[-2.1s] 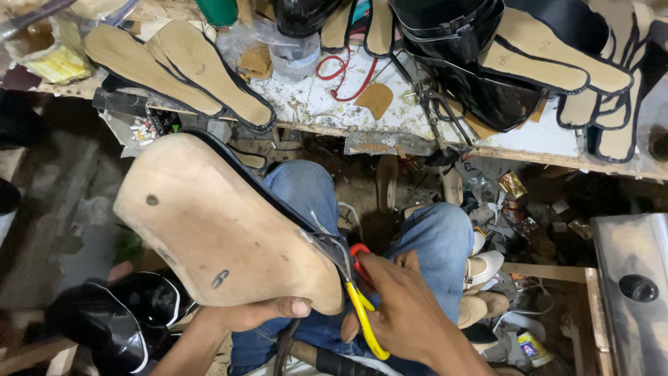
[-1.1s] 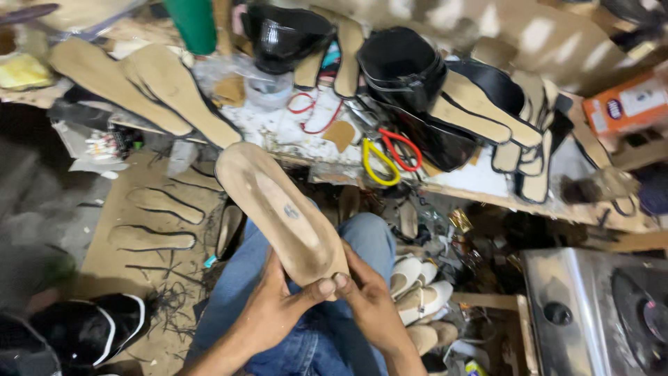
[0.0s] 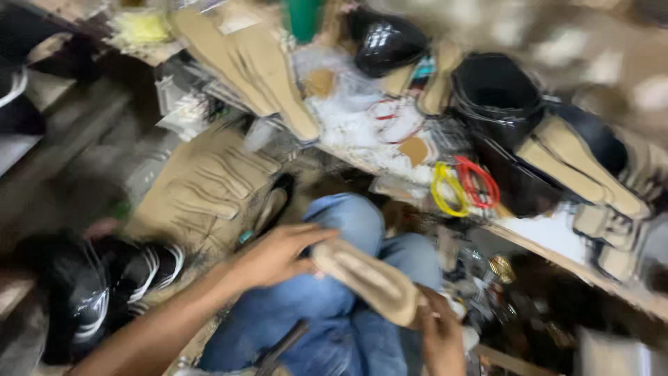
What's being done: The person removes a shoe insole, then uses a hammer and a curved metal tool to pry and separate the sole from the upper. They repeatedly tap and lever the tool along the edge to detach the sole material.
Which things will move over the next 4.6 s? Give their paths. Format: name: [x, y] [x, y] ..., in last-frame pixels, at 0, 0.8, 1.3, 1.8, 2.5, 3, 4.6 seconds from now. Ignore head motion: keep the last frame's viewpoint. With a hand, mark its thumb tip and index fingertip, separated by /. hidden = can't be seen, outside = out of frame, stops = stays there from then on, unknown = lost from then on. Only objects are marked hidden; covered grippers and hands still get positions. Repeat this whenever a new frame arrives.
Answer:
wooden shoe last with insole: [365, 280] [388, 285] [388, 285] [388, 285] [388, 285] [388, 285] [369, 294]
black shoe upper with white trim: hidden [82, 271] [172, 320] [357, 255] [370, 291] [513, 368] outside
stack of black shoe uppers: [73, 287] [24, 289] [87, 298] [88, 292] [88, 285] stops
left hand: [320, 273]/[338, 229] [75, 280]/[74, 283] [49, 296]/[47, 292] unknown
right hand: [424, 302]/[423, 288] [241, 313]/[243, 275] [226, 312]/[223, 287] [453, 314]/[425, 292] outside/[464, 375] outside outside

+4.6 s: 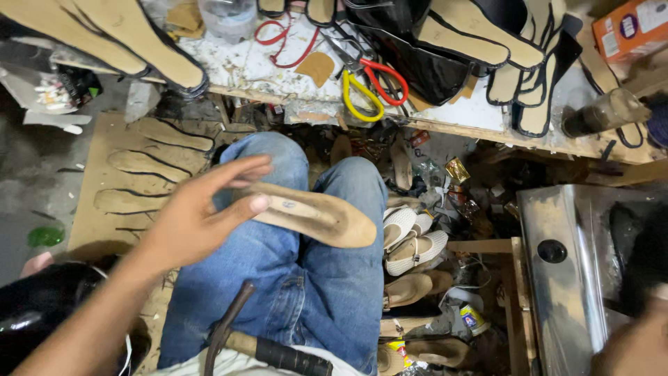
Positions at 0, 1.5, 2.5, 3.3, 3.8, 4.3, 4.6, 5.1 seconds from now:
wooden shoe last with insole: [305, 214] [310, 214] [321, 234] [326, 232] [279, 206] [274, 218] [292, 246] [250, 295]
black shoe upper with white trim: [642, 256] [309, 222] [323, 235] [318, 228] [263, 203] [257, 206] [271, 219] [186, 263]
left hand: [268, 207]/[271, 158] [245, 226]/[240, 177] [253, 253]/[253, 208] [249, 245]/[255, 205] [194, 219]/[194, 181] [189, 227]/[181, 188] [179, 225]/[206, 196] [195, 218]/[201, 177]
right hand: [631, 281]/outside [375, 231]/[366, 217] [400, 244]/[398, 235] [402, 241]/[398, 235] [350, 207]/[345, 203] [343, 208]/[335, 204] [356, 162]/[353, 157] [209, 218]/[205, 167]

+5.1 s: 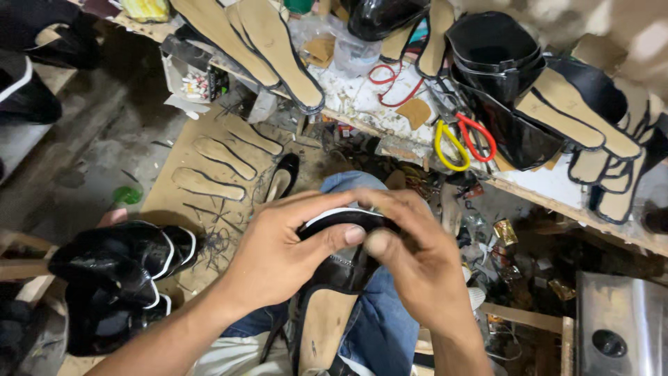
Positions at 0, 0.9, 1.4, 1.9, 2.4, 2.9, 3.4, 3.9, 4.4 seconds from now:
scissors with red and yellow handles: [455, 125] [455, 125] [455, 125] [455, 125] [455, 125] [455, 121] [423, 105] stops
wooden shoe last with insole: [332, 303] [341, 355] [383, 262] [364, 257] [344, 215] [330, 179] [339, 166] [348, 156] [366, 170]
black shoe upper with white trim: [339, 266] [354, 324] [400, 242] [385, 238] [342, 208] [335, 174] [344, 165] [353, 151] [384, 176]
dark metal lasting pincers: hidden hidden hidden hidden hidden hidden [477, 135] [470, 120] [454, 204]
left hand: [358, 233]/[359, 200] [364, 293]/[363, 293] [410, 225]/[407, 215] [378, 259]/[361, 205] [354, 214]/[341, 188] [335, 142]/[337, 121] [346, 125]/[342, 101] [356, 126]/[356, 101] [394, 186]/[400, 150]
right hand: [367, 236]/[370, 194] [392, 294]/[391, 286] [388, 241]/[485, 204] [391, 248]/[485, 194] [339, 288]/[404, 203] [439, 160]/[466, 133] [406, 142]/[424, 114] [472, 132]/[484, 132] [449, 219]/[434, 213]

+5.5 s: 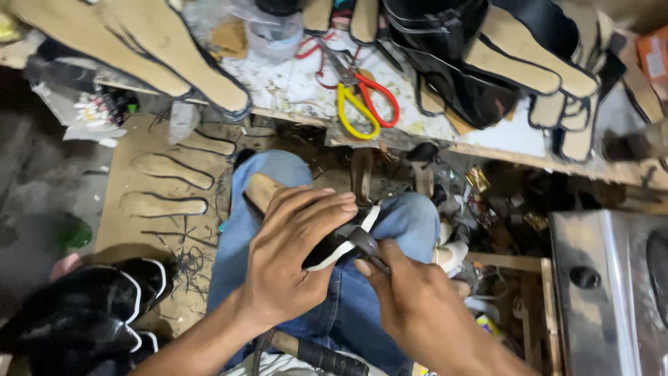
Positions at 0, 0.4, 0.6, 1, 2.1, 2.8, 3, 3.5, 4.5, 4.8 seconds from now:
wooden shoe last with insole: [297, 217] [282, 210] [272, 206] [274, 197] [273, 182] [288, 206] [289, 206] [264, 190] [253, 201] [281, 191]
black shoe upper with white trim: [329, 240] [298, 224] [288, 215] [273, 191] [274, 175] [302, 211] [301, 211] [269, 187] [254, 196] [283, 185]
dark metal lasting pincers: [367, 247] [332, 227] [322, 219] [339, 202] [321, 113] [359, 211] [345, 208] [301, 199] [314, 234] [356, 318]
left hand: [335, 241]/[345, 208] [306, 226]/[317, 188] [292, 220]/[301, 185] [276, 191]/[267, 156] [280, 176]/[273, 135] [316, 210]/[321, 178] [307, 206]/[315, 170] [273, 200]/[263, 145] [228, 185]/[224, 150] [266, 158]/[258, 132]
right hand: [368, 274]/[380, 250] [340, 257]/[350, 237] [363, 256]/[358, 212] [337, 226]/[346, 204] [280, 161]/[329, 104] [361, 240]/[380, 248] [353, 236]/[371, 218] [316, 230]/[326, 205] [347, 266]/[339, 227] [341, 313]/[353, 291]

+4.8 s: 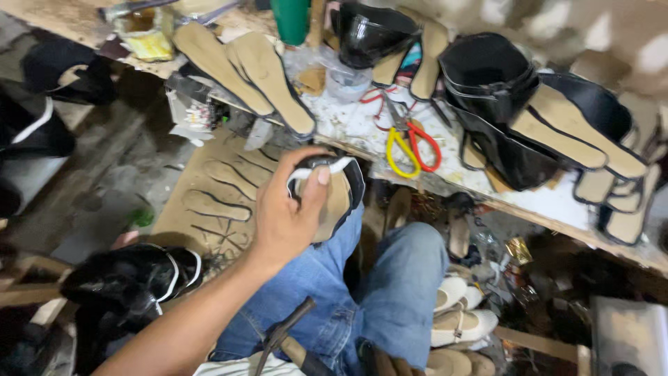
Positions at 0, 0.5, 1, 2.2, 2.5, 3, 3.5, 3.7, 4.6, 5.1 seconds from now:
wooden shoe last with insole: [329, 201] [366, 203] [385, 210] [374, 206] [342, 193] [383, 279] [341, 319] [337, 334] [361, 256] [329, 337]
black shoe upper with white trim: [332, 196] [371, 198] [386, 204] [378, 201] [343, 191] [364, 277] [342, 308] [339, 322] [358, 250] [334, 326]
dark metal lasting pincers: [367, 355] hidden hidden hidden hidden hidden hidden hidden outside outside
cobbler's hammer with black-wrapped handle: [303, 357] [340, 321] [456, 251] [417, 249] [316, 333] [312, 359] stops
left hand: [324, 170]/[322, 150] [368, 179]/[372, 156] [386, 198]/[399, 168] [377, 208]/[380, 161] [343, 184]/[332, 145] [339, 227]/[348, 178] [321, 277]/[337, 265] [316, 282]/[335, 284] [342, 205]/[354, 208] [302, 276]/[306, 285]
right hand: [353, 347]/[370, 327] [336, 334]/[339, 308] [431, 252]/[421, 249] [392, 264]/[395, 264] [316, 337]/[329, 314] [388, 330]/[393, 294] [393, 308]/[385, 274] [383, 308]/[365, 281] [398, 230]/[385, 221] [384, 306]/[368, 299]

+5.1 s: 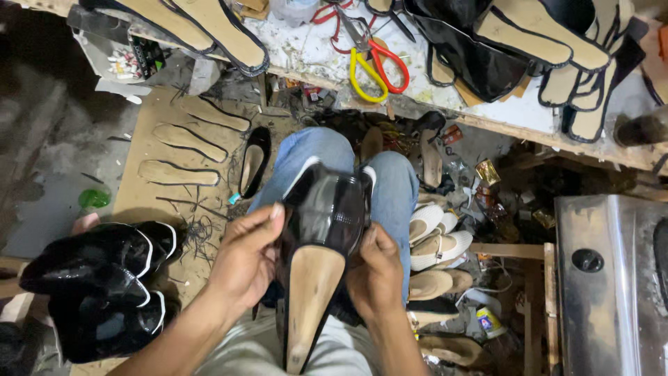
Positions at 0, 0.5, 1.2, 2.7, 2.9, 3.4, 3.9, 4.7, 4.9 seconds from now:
wooden shoe last with insole: [318, 266] [314, 269] [323, 279] [340, 142] [326, 170] [263, 136] [254, 157] [284, 109] [278, 114]
black shoe upper with white trim: [322, 256] [316, 259] [323, 269] [340, 139] [326, 168] [263, 134] [254, 155] [286, 107] [280, 112]
left hand: [280, 213]/[286, 221] [277, 224]/[289, 231] [290, 232]/[295, 230] [323, 157]/[309, 118] [318, 140]/[315, 107] [235, 119]/[216, 96] [245, 160]/[205, 136] [285, 111]/[245, 79] [263, 94]/[225, 67]
right hand: [369, 228]/[352, 224] [353, 236]/[344, 216] [356, 260]/[345, 240] [371, 135]/[359, 123] [364, 135]/[340, 133] [342, 190]/[344, 167] [336, 183]/[332, 171] [359, 183]/[361, 172] [347, 194]/[353, 180]

